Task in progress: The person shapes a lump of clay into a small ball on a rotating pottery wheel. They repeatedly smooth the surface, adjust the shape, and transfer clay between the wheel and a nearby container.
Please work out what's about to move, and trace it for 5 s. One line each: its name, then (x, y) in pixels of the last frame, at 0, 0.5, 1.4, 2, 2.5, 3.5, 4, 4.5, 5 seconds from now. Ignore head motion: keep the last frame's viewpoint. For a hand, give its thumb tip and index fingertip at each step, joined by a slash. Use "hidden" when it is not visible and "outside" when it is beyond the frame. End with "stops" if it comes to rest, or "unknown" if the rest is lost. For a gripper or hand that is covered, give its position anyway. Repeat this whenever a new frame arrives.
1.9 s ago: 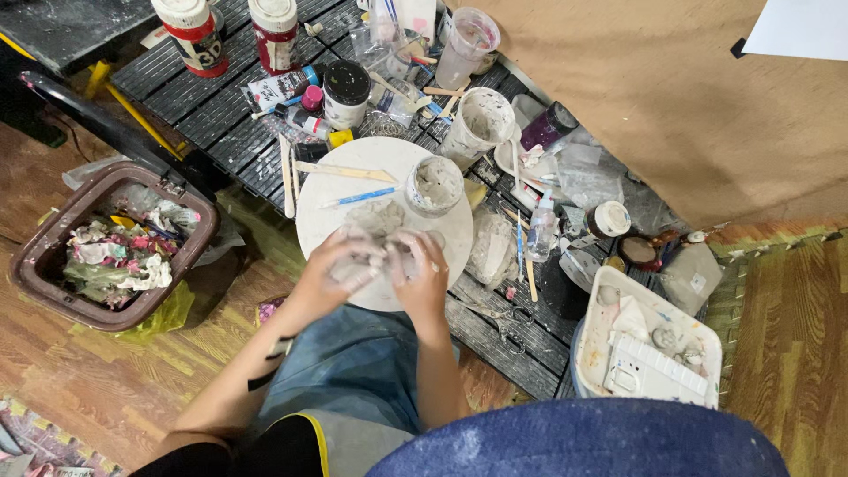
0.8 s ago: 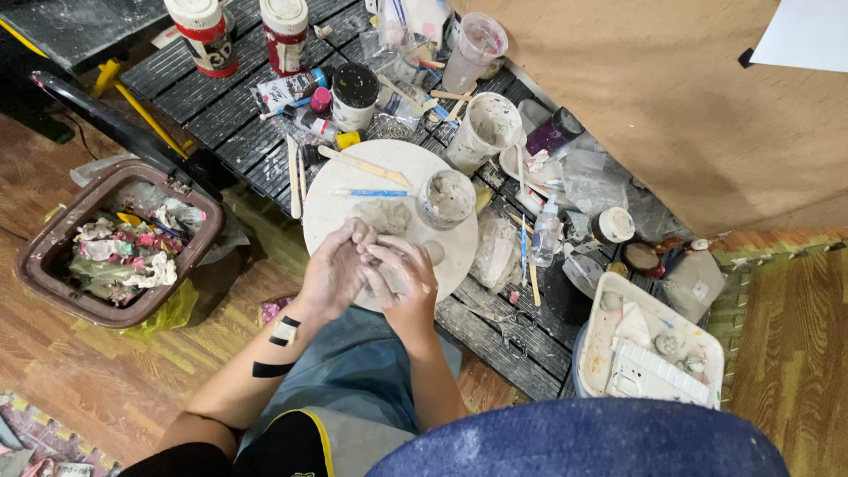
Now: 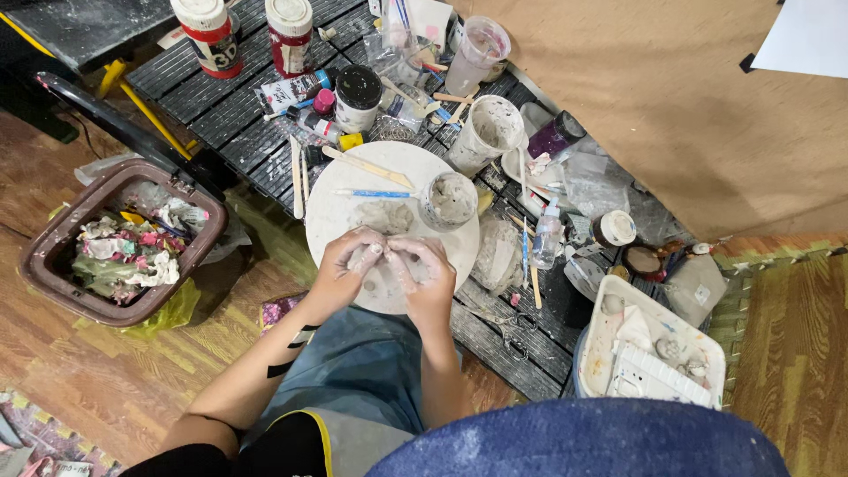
gray clay sculpture: (383, 221) (380, 226) (380, 226) (380, 225) (382, 223) (373, 230) (368, 234) (392, 228) (392, 224)
left hand: (378, 250)/(384, 249) (371, 234)/(376, 224) (372, 235)/(380, 222) (371, 241)/(378, 228) (373, 240)/(378, 230) (314, 218)/(324, 234) (338, 223)/(339, 222) (405, 244)/(404, 214) (410, 250)/(394, 191)
right hand: (390, 255)/(395, 243) (383, 232)/(388, 219) (387, 235)/(386, 228) (383, 240)/(384, 237) (385, 239)/(384, 232) (355, 235)/(371, 212) (367, 225)/(375, 205) (500, 240)/(490, 237) (484, 237)/(471, 239)

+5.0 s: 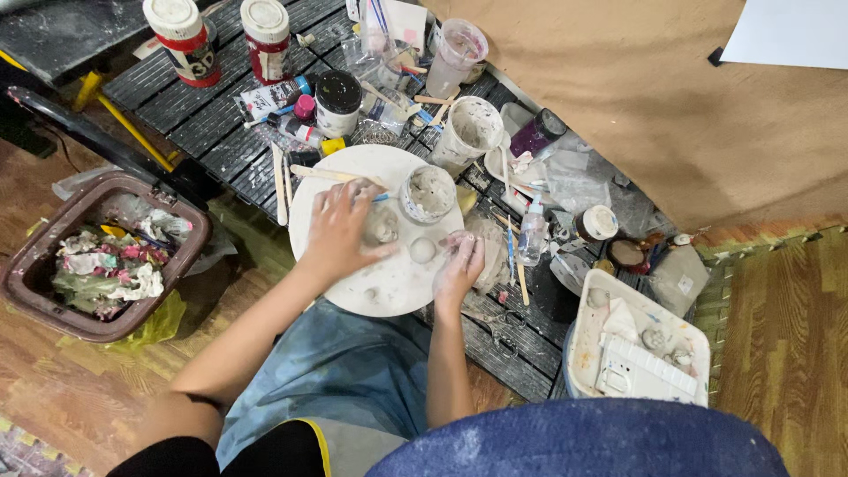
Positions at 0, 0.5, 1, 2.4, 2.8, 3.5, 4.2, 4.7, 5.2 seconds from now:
gray clay sculpture: (376, 227) (362, 230) (363, 235) (363, 235) (363, 232) (368, 227) (365, 233) (363, 240) (358, 236)
left hand: (397, 252)/(377, 194) (375, 233)/(372, 223) (367, 236)/(365, 227) (357, 226)/(356, 211) (347, 226)/(347, 219) (369, 237)/(357, 215) (352, 235)/(355, 213) (337, 234)/(334, 206) (321, 219)/(321, 215)
right hand: (470, 237)/(457, 239) (388, 243)/(392, 229) (377, 236)/(382, 231) (377, 234)/(378, 219) (366, 234)/(375, 217) (386, 247)/(391, 223) (386, 227)/(387, 219) (368, 236)/(382, 210) (349, 239)/(360, 212)

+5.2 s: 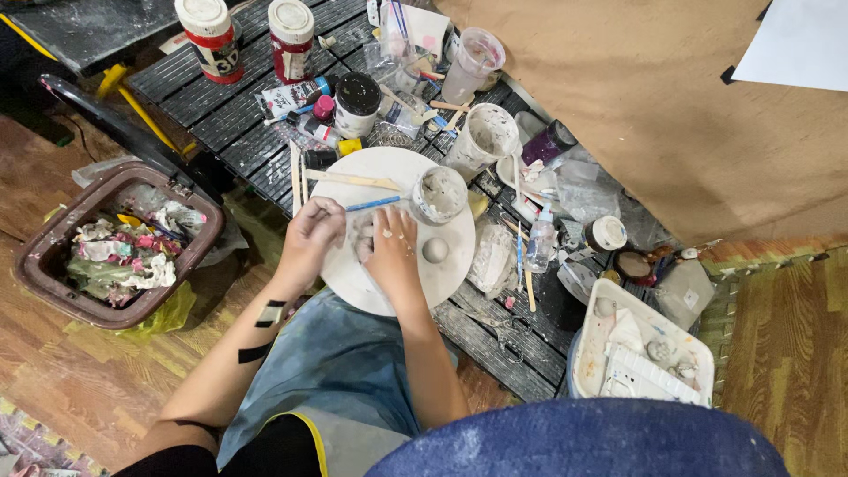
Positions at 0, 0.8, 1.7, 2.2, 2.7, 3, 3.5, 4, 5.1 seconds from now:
left hand: (339, 218)/(339, 215) (346, 209)/(354, 219) (350, 221)/(359, 227) (335, 208)/(345, 220) (342, 219)/(353, 229) (355, 229)/(349, 216) (364, 235)/(371, 215) (364, 258)/(363, 219) (379, 300)/(385, 283)
right hand: (363, 240)/(376, 213) (368, 247)/(371, 238) (392, 236)/(390, 232) (391, 239)/(393, 222) (382, 243)/(384, 238) (403, 230)/(399, 218) (393, 230)/(398, 217) (412, 257)/(413, 235) (427, 276)/(439, 253)

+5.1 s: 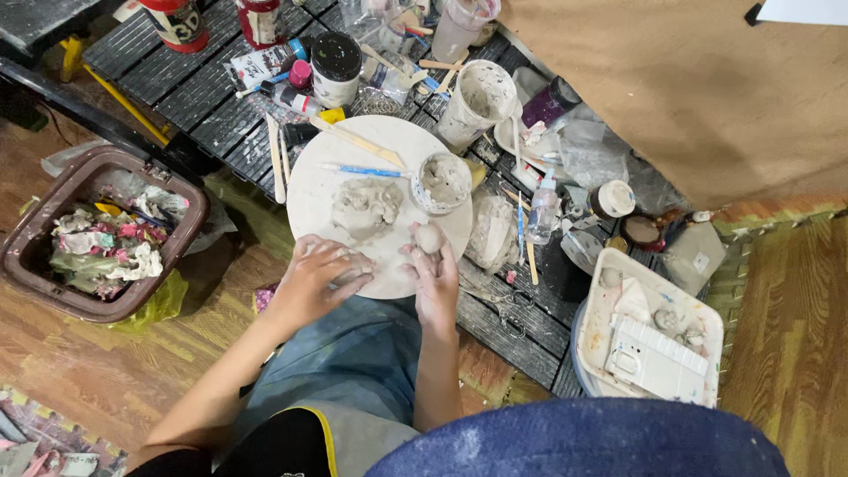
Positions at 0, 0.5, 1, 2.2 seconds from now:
left hand: (364, 284)/(369, 266) (363, 278)/(369, 262) (391, 261)/(388, 239) (381, 281)/(383, 245)

